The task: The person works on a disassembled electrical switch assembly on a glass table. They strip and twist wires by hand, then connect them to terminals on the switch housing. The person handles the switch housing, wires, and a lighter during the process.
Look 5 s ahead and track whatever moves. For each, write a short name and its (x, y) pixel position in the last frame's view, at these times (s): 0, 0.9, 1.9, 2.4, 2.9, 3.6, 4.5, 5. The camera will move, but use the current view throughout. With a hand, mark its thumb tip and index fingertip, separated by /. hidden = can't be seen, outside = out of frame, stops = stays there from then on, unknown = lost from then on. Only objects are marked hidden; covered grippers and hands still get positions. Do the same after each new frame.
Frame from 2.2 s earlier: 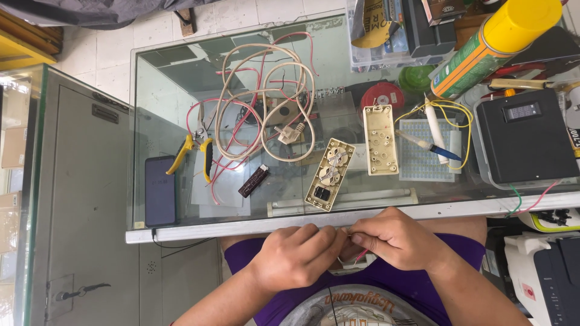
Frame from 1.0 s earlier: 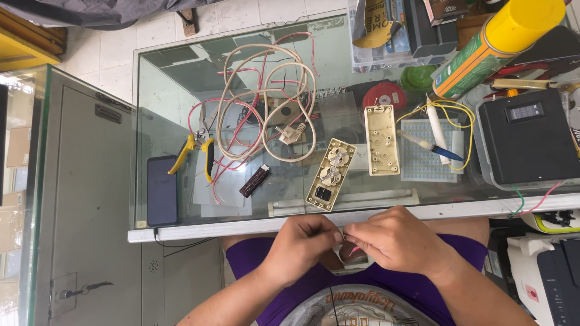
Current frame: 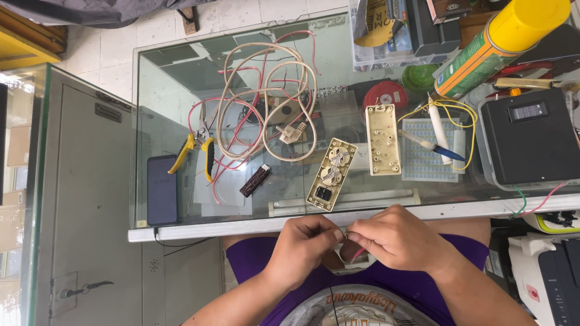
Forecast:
short red and white twin wire: (353, 256) (358, 260) (355, 259) (368, 259) (353, 258) (370, 256) (379, 254) (355, 257)
left hand: (340, 234)/(340, 241) (342, 239)/(341, 245) (341, 237)/(339, 244) (347, 244)/(344, 238) (339, 236)/(337, 244) (342, 244)/(345, 233) (349, 237)/(351, 223) (340, 231)/(340, 237)
right hand: (350, 237)/(359, 242) (352, 243)/(368, 249) (349, 240)/(365, 247) (353, 239)/(356, 254) (349, 240)/(366, 247) (356, 237)/(353, 252) (364, 230)/(364, 252) (352, 234)/(364, 242)

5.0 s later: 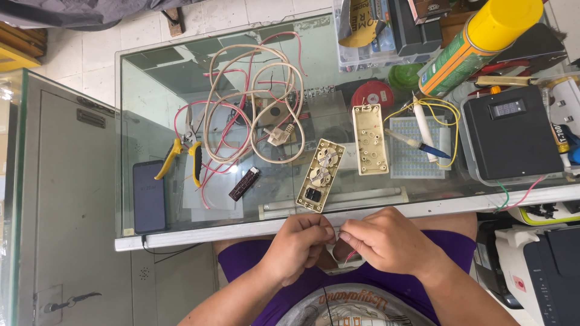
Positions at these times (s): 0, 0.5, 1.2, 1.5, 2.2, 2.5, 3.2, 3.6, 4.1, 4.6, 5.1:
short red and white twin wire: (346, 258) (368, 255) (356, 257) (348, 259) (332, 215) (346, 224) (371, 208) (290, 284) (324, 213) (333, 203) (339, 227)
left hand: (330, 233)/(330, 239) (337, 242)/(341, 239) (326, 236)/(331, 210) (328, 234)/(329, 240) (328, 195)/(325, 206) (304, 194)/(316, 192) (231, 214)/(239, 212) (252, 194)/(265, 188) (322, 224)/(334, 224) (323, 203)/(328, 194) (326, 205)/(327, 207)
right hand: (342, 236)/(354, 243) (348, 237)/(353, 259) (346, 237)/(347, 250) (338, 236)/(343, 252) (338, 210)/(332, 216) (347, 213)/(342, 213) unknown

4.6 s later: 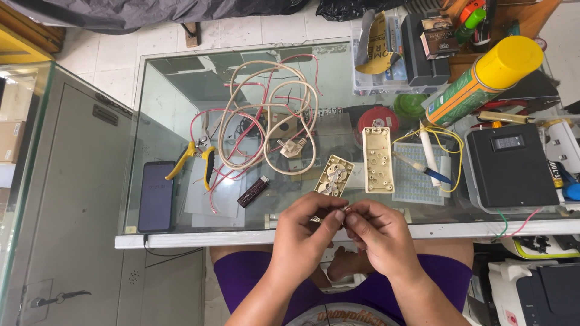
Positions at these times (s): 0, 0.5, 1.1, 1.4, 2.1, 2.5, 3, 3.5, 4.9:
short red and white twin wire: (346, 216) (350, 239) (354, 255) (357, 256) (357, 255) (346, 259) (352, 228) (342, 224) (335, 230)
left hand: (340, 213)/(344, 205) (340, 216)/(341, 218) (342, 218)/(341, 222) (341, 218)/(339, 225) (339, 217)/(337, 221) (323, 215)/(326, 211) (339, 222)/(349, 222) (336, 227)/(341, 218) (332, 227)/(330, 235)
right hand: (351, 217)/(345, 219) (349, 225)/(344, 229) (348, 225)/(345, 229) (349, 225)/(346, 231) (353, 219)/(347, 220) (351, 214)/(348, 217) (347, 221)/(350, 233) (343, 224)/(344, 227) (344, 230)/(344, 229)

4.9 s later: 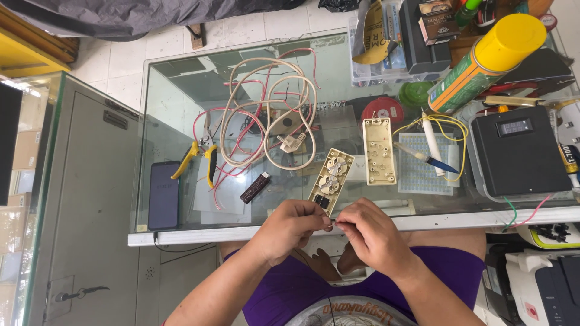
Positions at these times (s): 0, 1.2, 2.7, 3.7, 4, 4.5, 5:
short red and white twin wire: (332, 223) (343, 221) (340, 219) (359, 243) (362, 250) (350, 221) (369, 254)
left hand: (329, 220)/(327, 228) (316, 229)/(328, 210) (320, 217)/(328, 219) (331, 242)/(340, 213) (338, 232)/(344, 221) (328, 218)/(332, 225) (336, 220)/(342, 210)
right hand: (340, 223)/(341, 222) (348, 223)/(346, 224) (346, 223)/(344, 225) (354, 220)/(352, 222) (351, 221)/(349, 225) (350, 224)/(348, 227) (354, 214)/(352, 216)

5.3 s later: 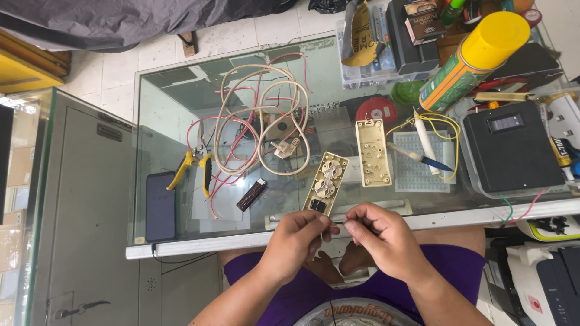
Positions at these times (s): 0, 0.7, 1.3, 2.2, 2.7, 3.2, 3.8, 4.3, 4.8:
short red and white twin wire: (344, 225) (353, 258) (352, 267) (354, 265) (337, 251) (340, 256) (342, 264) (339, 246) (338, 249)
left hand: (326, 220)/(331, 228) (331, 230)/(328, 238) (319, 234)/(325, 227) (322, 240)/(325, 231) (323, 240)/(322, 248) (334, 243)/(326, 259) (331, 241)/(336, 231) (328, 244)/(329, 241) (328, 241)/(332, 243)
right hand: (348, 223)/(346, 227) (346, 229)/(345, 230) (342, 222)/(340, 225) (348, 227)/(346, 232) (342, 240)/(341, 238) (350, 240)/(349, 244) (347, 244)/(348, 253) (346, 249)/(346, 253) (344, 253)/(338, 251)

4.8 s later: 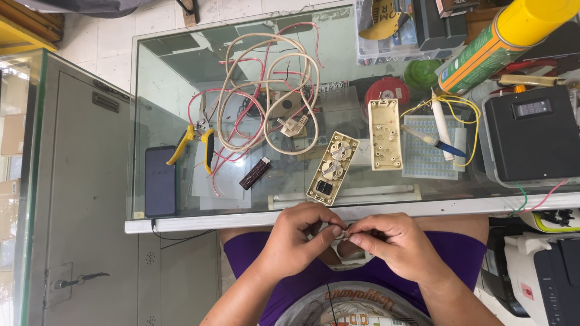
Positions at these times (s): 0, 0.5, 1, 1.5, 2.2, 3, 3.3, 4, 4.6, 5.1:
short red and white twin wire: (345, 235) (345, 238) (348, 239) (446, 224) (309, 108) (324, 135) (354, 98) (284, 162) (303, 229) (284, 192)
left hand: (338, 227)/(341, 229) (343, 221)/(346, 223) (331, 204)/(329, 225) (350, 251)/(358, 246) (245, 197)/(252, 190) (226, 189)/(228, 176) (342, 123)/(354, 116) (325, 71)/(345, 54) (262, 184)/(263, 184) (328, 211)/(329, 215)

